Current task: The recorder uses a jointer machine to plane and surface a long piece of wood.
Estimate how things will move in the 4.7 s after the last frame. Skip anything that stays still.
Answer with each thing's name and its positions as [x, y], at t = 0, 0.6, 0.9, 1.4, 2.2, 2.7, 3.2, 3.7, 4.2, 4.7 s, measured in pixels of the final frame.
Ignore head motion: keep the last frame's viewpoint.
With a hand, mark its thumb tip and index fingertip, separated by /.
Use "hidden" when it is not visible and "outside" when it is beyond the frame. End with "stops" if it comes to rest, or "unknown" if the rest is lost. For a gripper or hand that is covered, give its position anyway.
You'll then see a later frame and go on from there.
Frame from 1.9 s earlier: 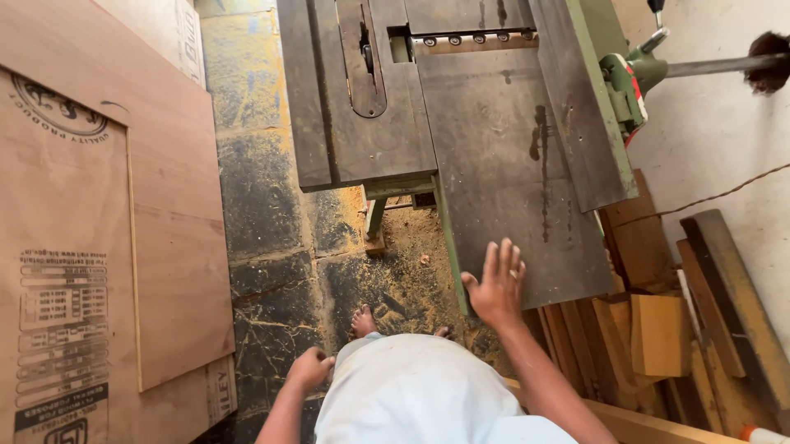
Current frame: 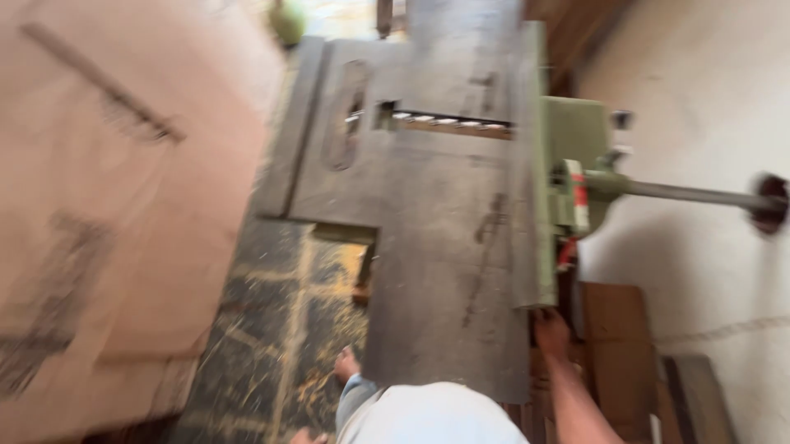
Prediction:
long light-brown wooden plank: outside outside outside outside outside outside [330, 412] [337, 304] [334, 196] [342, 189]
right hand: [542, 309]/[546, 308] [564, 321]/[576, 323] [549, 332]/[564, 334] outside outside outside unknown

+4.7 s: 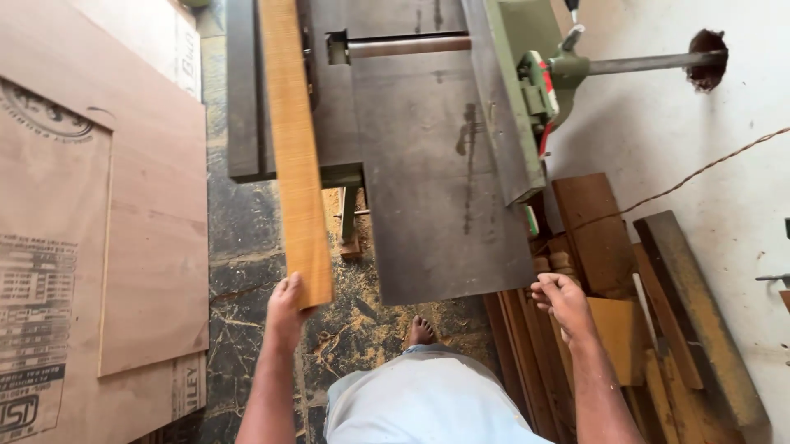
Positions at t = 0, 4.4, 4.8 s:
long light-brown wooden plank: [293, 130] [482, 179] [484, 143]
left hand: [294, 274]/[304, 276] [501, 147]/[490, 117] [500, 124]/[489, 95]
right hand: [544, 279]/[538, 281] [517, 380]/[547, 358] [493, 298]/[501, 267]

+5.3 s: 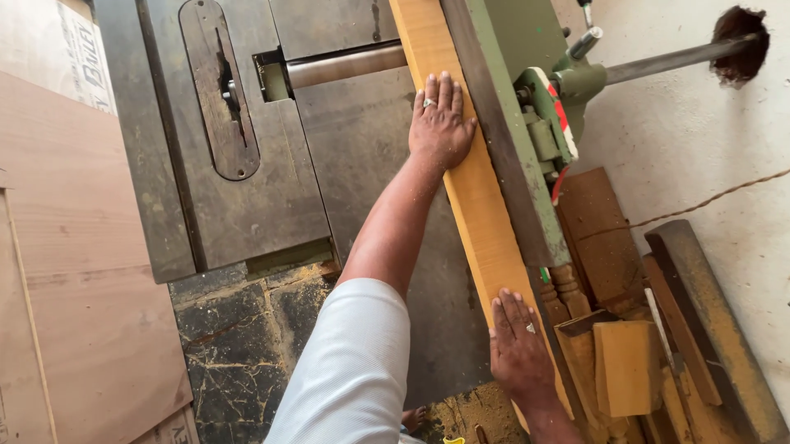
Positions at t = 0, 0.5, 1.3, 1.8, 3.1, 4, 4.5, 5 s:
long light-brown wooden plank: [454, 133] [447, 91] [408, 3] outside outside [175, 152] [223, 242] [218, 242]
left hand: [473, 119]/[453, 82] [462, 64]/[444, 29] [463, 125]/[451, 91] [189, 130]/[159, 119] [177, 135]/[136, 156] [269, 302]/[299, 292] [276, 366]/[277, 346] [251, 369]/[271, 367]
right hand: [492, 335]/[497, 299] [476, 265]/[479, 230] [447, 145]/[455, 112] [417, 38]/[420, 11] outside [260, 368]/[247, 316] [313, 347]/[310, 324] [339, 344]/[337, 314]

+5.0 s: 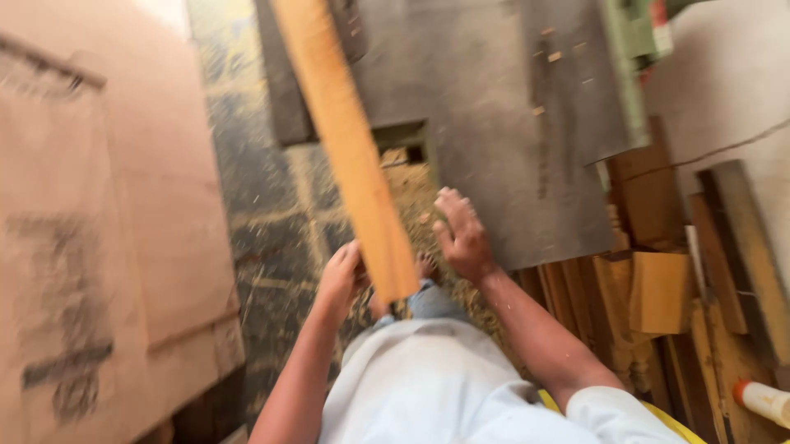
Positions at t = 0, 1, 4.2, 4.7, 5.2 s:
long light-brown wooden plank: [339, 123] [340, 107] [622, 213] [619, 185] [597, 122]
left hand: [355, 243]/[369, 247] [364, 201]/[375, 203] [646, 208]/[621, 126] [641, 174]/[618, 93] [628, 126]/[605, 47]
right hand: [439, 226]/[441, 199] [556, 314]/[572, 306] unknown

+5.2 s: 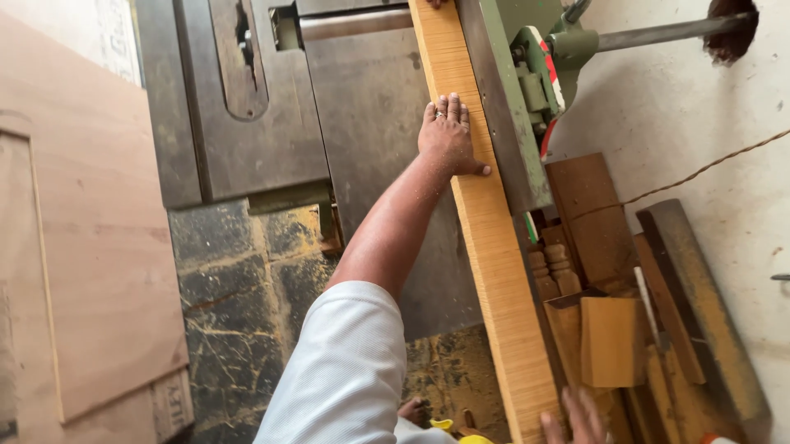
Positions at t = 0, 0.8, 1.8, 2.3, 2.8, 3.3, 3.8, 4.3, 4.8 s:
long light-brown wooden plank: [472, 173] [445, 56] [443, 2] outside outside outside outside outside outside
left hand: [489, 178]/[462, 105] [467, 80]/[440, 17] [455, 11]/outside outside outside outside [280, 1]/outside [225, 89]/[191, 75] [245, 100]/[213, 88]
right hand: [544, 405]/[564, 383] [478, 240]/[484, 209] [467, 135]/[474, 108] [459, 99]/[463, 73] [450, 45]/[453, 20] outside outside outside [278, 10]/outside

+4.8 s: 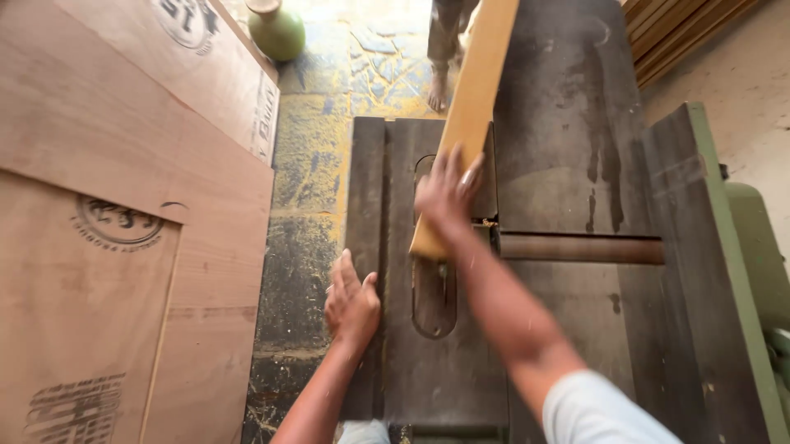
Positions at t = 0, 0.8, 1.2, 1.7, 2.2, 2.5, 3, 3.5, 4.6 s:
long light-brown wooden plank: [478, 80] [389, 378] [383, 390] outside [387, 436] [385, 427] [385, 420] [390, 370] outside
left hand: [370, 272]/[341, 250] outside outside outside outside outside outside outside outside
right hand: [428, 177]/[449, 146] outside outside outside outside outside outside outside unknown

